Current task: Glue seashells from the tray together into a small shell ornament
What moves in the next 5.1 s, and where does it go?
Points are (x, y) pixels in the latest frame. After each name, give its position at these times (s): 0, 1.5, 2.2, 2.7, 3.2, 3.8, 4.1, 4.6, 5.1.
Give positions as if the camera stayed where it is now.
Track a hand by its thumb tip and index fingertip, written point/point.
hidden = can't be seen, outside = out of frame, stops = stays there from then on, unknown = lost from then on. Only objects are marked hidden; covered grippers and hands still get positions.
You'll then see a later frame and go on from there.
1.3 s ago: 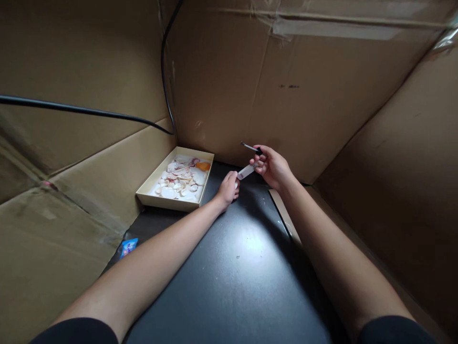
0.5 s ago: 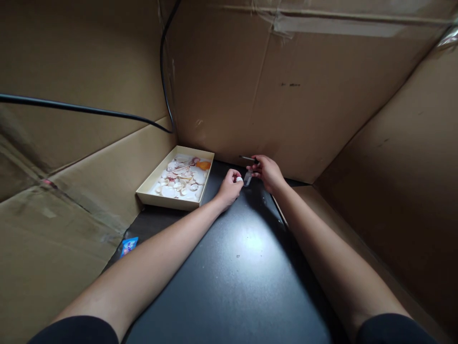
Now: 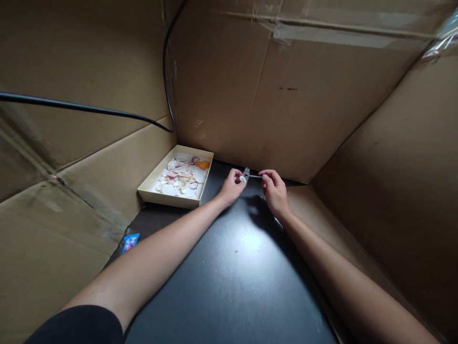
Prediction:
right hand: (264, 174)/(260, 174) (257, 182)/(256, 182) (255, 184)/(254, 185) (254, 184)/(253, 186) (257, 183)/(256, 185) (258, 183)/(262, 179) stops

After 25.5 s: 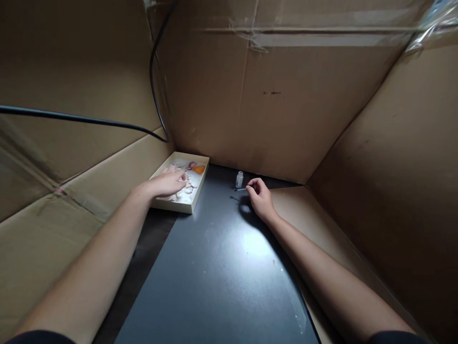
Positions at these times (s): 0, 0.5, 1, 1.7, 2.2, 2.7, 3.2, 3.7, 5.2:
cream cardboard tray of seashells: (177, 182) (177, 182) (177, 182) (174, 182) (192, 192) (192, 192) (192, 191) (192, 191) (177, 181)

